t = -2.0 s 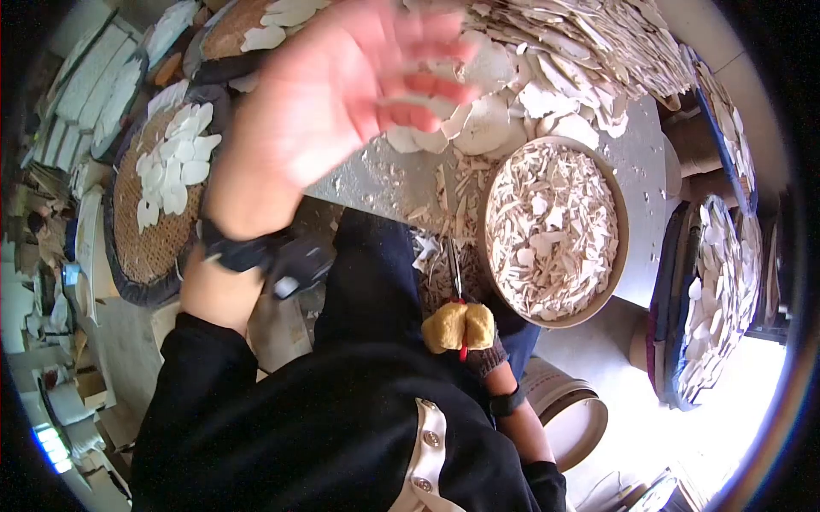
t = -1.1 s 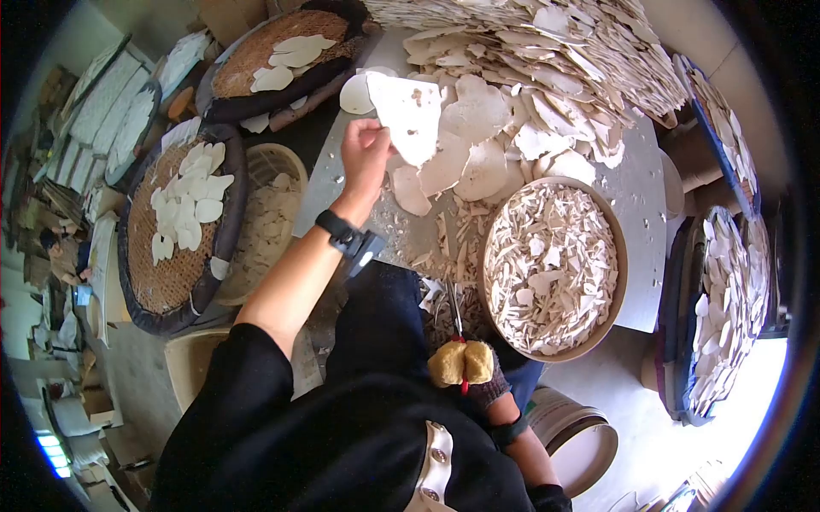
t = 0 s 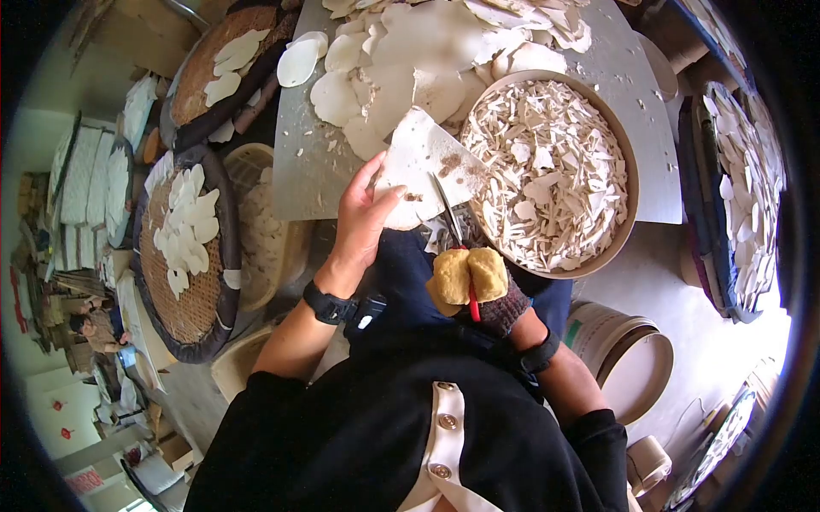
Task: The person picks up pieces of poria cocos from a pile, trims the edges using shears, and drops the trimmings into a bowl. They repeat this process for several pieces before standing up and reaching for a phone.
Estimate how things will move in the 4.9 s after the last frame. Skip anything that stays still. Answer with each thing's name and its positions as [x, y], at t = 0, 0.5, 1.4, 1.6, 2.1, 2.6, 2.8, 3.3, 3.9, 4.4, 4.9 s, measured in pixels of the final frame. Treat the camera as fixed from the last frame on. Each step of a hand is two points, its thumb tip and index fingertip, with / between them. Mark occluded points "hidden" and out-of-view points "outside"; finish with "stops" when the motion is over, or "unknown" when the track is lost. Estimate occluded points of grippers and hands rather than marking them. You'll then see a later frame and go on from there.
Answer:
shears with yellow padded handles: [463, 251] [456, 245] [439, 241] [436, 245] [439, 244] [432, 252] [431, 251] [430, 248] [431, 248] [437, 246] [440, 241]
large white poria slice with brown spots: [423, 169] [425, 173] [399, 205] [383, 216] [375, 208] [360, 191] [357, 188] [370, 189] [380, 199] [383, 212] [392, 227]
left hand: [402, 190]/[390, 156] [404, 193]/[393, 157] [388, 219]/[383, 180] [376, 221]/[374, 182] [367, 215]/[370, 180] [353, 194]/[328, 174] [351, 191]/[329, 169] [367, 191]/[349, 163] [377, 203]/[365, 170] [380, 212]/[375, 179] [387, 226]/[386, 195]
right hand: [472, 261]/[453, 254] [470, 252]/[447, 244] [436, 266]/[419, 258] [422, 281]/[410, 263] [451, 250]/[427, 247] [422, 282]/[416, 268] [422, 281]/[413, 268] [416, 283]/[407, 264] [419, 285]/[407, 269] [425, 276]/[418, 262] [427, 273]/[418, 255]

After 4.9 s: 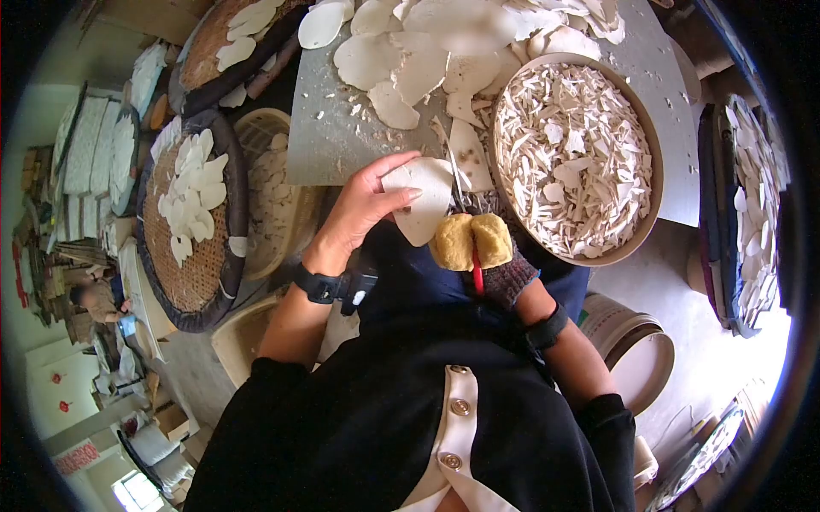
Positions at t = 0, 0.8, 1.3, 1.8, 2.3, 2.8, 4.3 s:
shears with yellow padded handles: [466, 216] [462, 231] [469, 228] [459, 250] [457, 300] [471, 236] [460, 228]
large white poria slice with brown spots: [420, 197] [407, 177] [408, 196] [217, 171] hidden hidden hidden
small white poria fragment: [463, 109] [463, 109] [463, 109] [463, 109] [463, 103] [427, 141] [415, 177]
left hand: [416, 196]/[416, 163] [399, 173]/[400, 153] [395, 185]/[406, 166] [227, 189]/[225, 175] [463, 114]/[448, 100] [422, 150]/[412, 135] [408, 174]/[406, 161]
right hand: [451, 248]/[442, 229] [454, 259]/[443, 247] [479, 236]/[457, 244] [461, 275]/[448, 262] [456, 304]/[450, 286] [482, 248]/[464, 242] [448, 261]/[438, 246]

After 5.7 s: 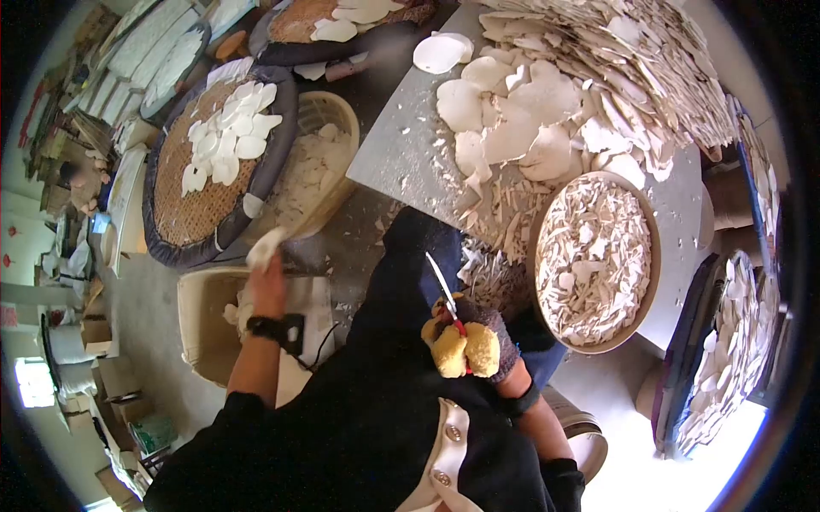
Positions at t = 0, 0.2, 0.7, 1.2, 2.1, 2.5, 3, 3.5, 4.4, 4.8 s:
shears with yellow padded handles: [456, 323] [451, 323] [466, 327] [478, 308] [500, 284] [495, 284] [500, 284] [505, 277] [495, 275] [488, 280]
oblong white poria slice: [471, 156] [471, 156] [472, 150] [479, 156] [499, 217] [506, 206] [501, 204] [500, 243] [493, 224] [488, 218]
left hand: [284, 255]/[280, 240] [278, 267]/[271, 251] [471, 154]/[455, 147] [473, 160]/[469, 148] [497, 226]/[495, 196] [493, 194]/[502, 184] [482, 206]/[505, 208] [494, 244]/[496, 222] [486, 215]/[482, 191] [488, 211]/[486, 187]
right hand: [447, 337]/[441, 317] [445, 331]/[437, 317] [450, 330]/[446, 318] [488, 309]/[471, 302] [474, 307]/[478, 288] [495, 302]/[480, 288] [474, 306]/[470, 288] [480, 297]/[478, 280] [474, 293]/[470, 280] [470, 299]/[465, 282]

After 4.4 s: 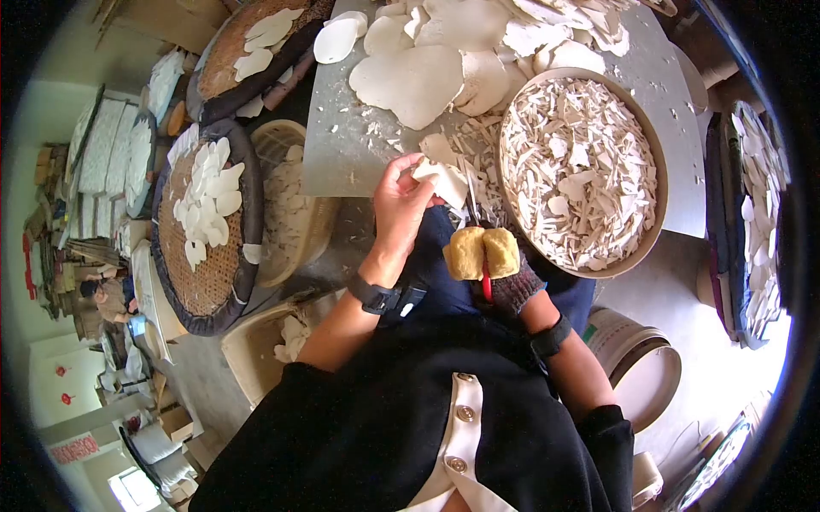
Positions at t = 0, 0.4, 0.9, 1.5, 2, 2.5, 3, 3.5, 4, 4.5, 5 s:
shears with yellow padded handles: [479, 229] [474, 237] [475, 237] [473, 246] [448, 300] [475, 254] [486, 226] [477, 226] [473, 231] [480, 228] [483, 227]
oblong white poria slice: [443, 182] [437, 178] [443, 193] [374, 178] hidden hidden hidden hidden hidden hidden hidden
narrow rough poria fragment: [438, 147] [438, 147] [438, 147] [438, 147] [446, 165] [414, 138] [445, 185] [433, 167] [439, 164] [457, 165] [453, 157]
left hand: [431, 176]/[419, 154] [432, 171]/[422, 147] [440, 182]/[436, 163] [370, 167]/[374, 160] [432, 164]/[450, 150] [397, 142]/[403, 137] [431, 191]/[429, 167] [422, 167]/[407, 144] [436, 168]/[425, 149] [456, 181]/[449, 162] [441, 170]/[440, 157]
right hand: [464, 256]/[456, 244] [462, 264]/[452, 248] [462, 272]/[457, 254] [469, 275]/[460, 263] [451, 309]/[443, 289] [489, 262]/[470, 255] [469, 256]/[461, 241] [473, 248]/[456, 240] [460, 263]/[447, 250] [461, 271]/[452, 247] [468, 256]/[461, 241]

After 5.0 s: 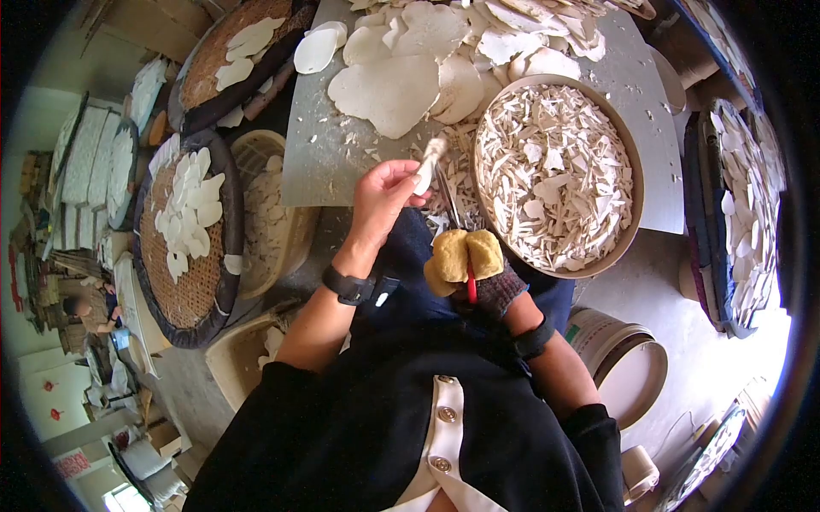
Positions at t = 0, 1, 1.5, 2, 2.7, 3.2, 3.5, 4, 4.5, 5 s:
shears with yellow padded handles: [460, 233] [451, 262] [467, 276] [463, 278] [481, 267] [471, 247] [470, 248] [463, 253] [449, 235] [457, 231]
large lobed poria slice with brown rim: [432, 31] [432, 31] [432, 18] [417, 8] [432, 109] [432, 178] [436, 180] [395, 115] [406, 154] [394, 134]
left hand: [417, 178]/[416, 165] [346, 100]/[345, 87] [438, 57]/[415, 31] [418, 38]/[412, 27] [408, 131]/[400, 95] [415, 191]/[415, 151] [415, 189]/[418, 152] [370, 151]/[371, 126] [378, 174]/[395, 162] [374, 161]/[373, 147]
right hand: [446, 261]/[438, 247] [458, 282]/[445, 272] [469, 302]/[461, 290] [462, 313]/[459, 298] [494, 284]/[468, 287] [487, 254]/[460, 250] [472, 265]/[454, 255] [476, 252]/[455, 248] [446, 253]/[430, 241] [464, 244]/[447, 239]

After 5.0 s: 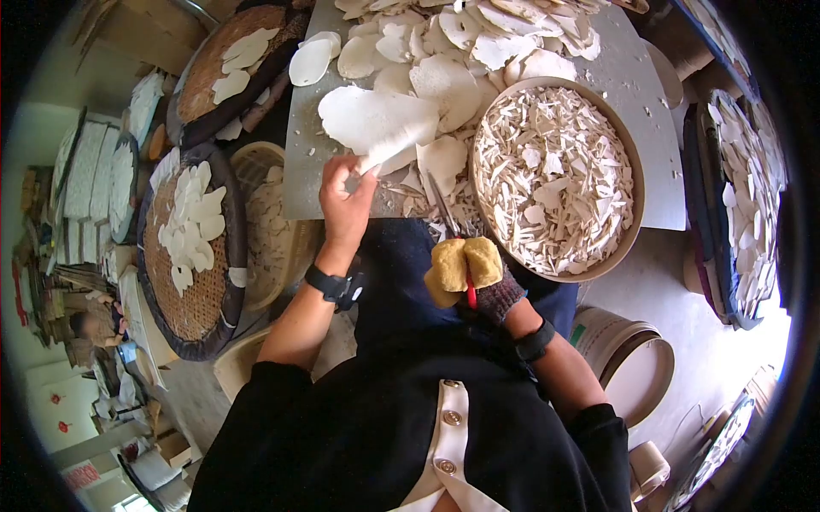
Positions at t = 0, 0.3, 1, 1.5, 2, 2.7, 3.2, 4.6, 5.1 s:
large lobed poria slice with brown rim: [391, 147] [406, 194] [395, 193] [411, 199] [408, 202] [409, 208] [413, 212] [398, 201] [392, 199]
left hand: [373, 174]/[371, 160] [391, 210]/[388, 189] [388, 200]/[357, 172] [403, 202]/[379, 165] [399, 207]/[379, 169] [406, 205]/[389, 176] [408, 212]/[398, 179] [393, 203]/[374, 179] [387, 196]/[374, 176]
right hand: [466, 252]/[449, 249] [455, 263]/[444, 250] [445, 280]/[439, 265] [446, 279]/[435, 262] [449, 275]/[438, 260] [446, 282]/[437, 268] [442, 278]/[434, 265] [457, 267]/[436, 259] [443, 280]/[432, 266]

